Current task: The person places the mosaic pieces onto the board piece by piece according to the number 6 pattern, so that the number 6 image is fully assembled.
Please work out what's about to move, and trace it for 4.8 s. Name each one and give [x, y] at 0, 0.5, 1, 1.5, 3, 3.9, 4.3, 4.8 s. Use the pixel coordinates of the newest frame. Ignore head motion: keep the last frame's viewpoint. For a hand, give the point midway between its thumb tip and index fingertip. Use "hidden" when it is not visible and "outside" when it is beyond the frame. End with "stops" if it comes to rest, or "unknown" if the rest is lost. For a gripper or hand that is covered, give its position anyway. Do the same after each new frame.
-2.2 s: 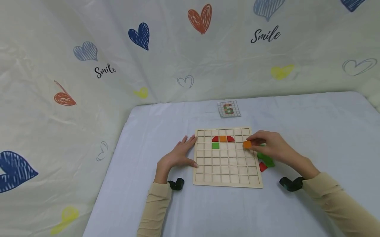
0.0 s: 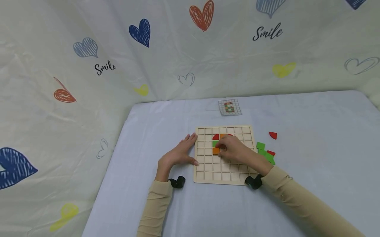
green square tile: [260, 146] [260, 146] [260, 146] [260, 146] [260, 145] [245, 148] [237, 149] [228, 151]
right hand: [223, 152] [234, 150] [250, 149] [263, 149] [263, 146] [252, 147] [243, 150] [234, 152]

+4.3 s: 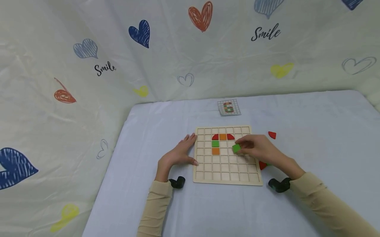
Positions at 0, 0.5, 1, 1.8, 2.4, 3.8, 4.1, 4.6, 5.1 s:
green square tile: [236, 149] [228, 151] [223, 151] stops
right hand: [242, 149] [233, 152] [229, 153] [238, 151] [253, 151] [276, 153] [275, 154] [275, 154] [272, 154]

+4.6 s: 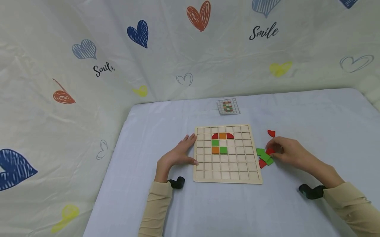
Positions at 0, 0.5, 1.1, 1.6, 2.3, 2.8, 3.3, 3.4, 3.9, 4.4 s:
red quarter-circle tile: [270, 151] [269, 149] [267, 147] [252, 148] [235, 149] [231, 150] stops
right hand: [275, 153] [272, 152] [269, 150] [255, 151] [237, 151] [235, 150] [246, 150] [249, 150] [266, 145] [278, 134]

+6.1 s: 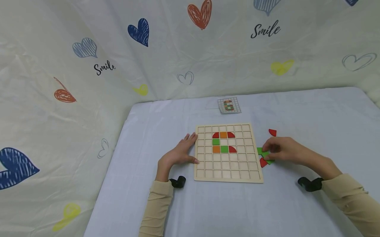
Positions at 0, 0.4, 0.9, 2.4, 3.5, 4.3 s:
green square tile: [266, 155] [267, 152] [262, 153] [234, 156] stops
right hand: [269, 157] [269, 154] [265, 153] [241, 158] [261, 156] [281, 134]

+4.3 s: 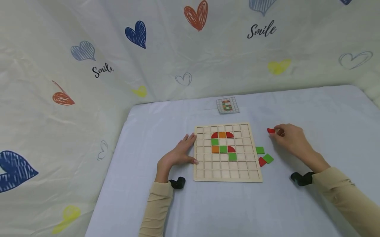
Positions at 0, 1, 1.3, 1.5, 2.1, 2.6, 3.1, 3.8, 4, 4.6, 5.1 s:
red quarter-circle tile: [271, 131] [270, 132] [267, 135] [264, 139] [251, 152] [238, 161] [235, 163] stops
right hand: [279, 134] [275, 134] [273, 136] [269, 140] [256, 153] [243, 161] [241, 164] [241, 163] [249, 158] [269, 159] [273, 160]

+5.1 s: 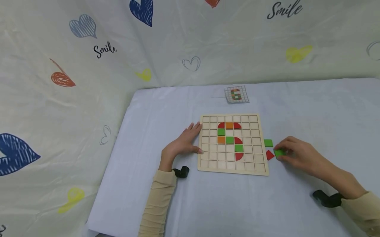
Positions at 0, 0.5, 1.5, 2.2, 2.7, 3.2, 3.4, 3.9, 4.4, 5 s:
green square tile: [279, 153] [275, 150] [251, 153] [235, 156] [231, 156] stops
right hand: [283, 156] [282, 150] [260, 156] [243, 158] [238, 159] [247, 155] [255, 152] [269, 154] [274, 157] [276, 157]

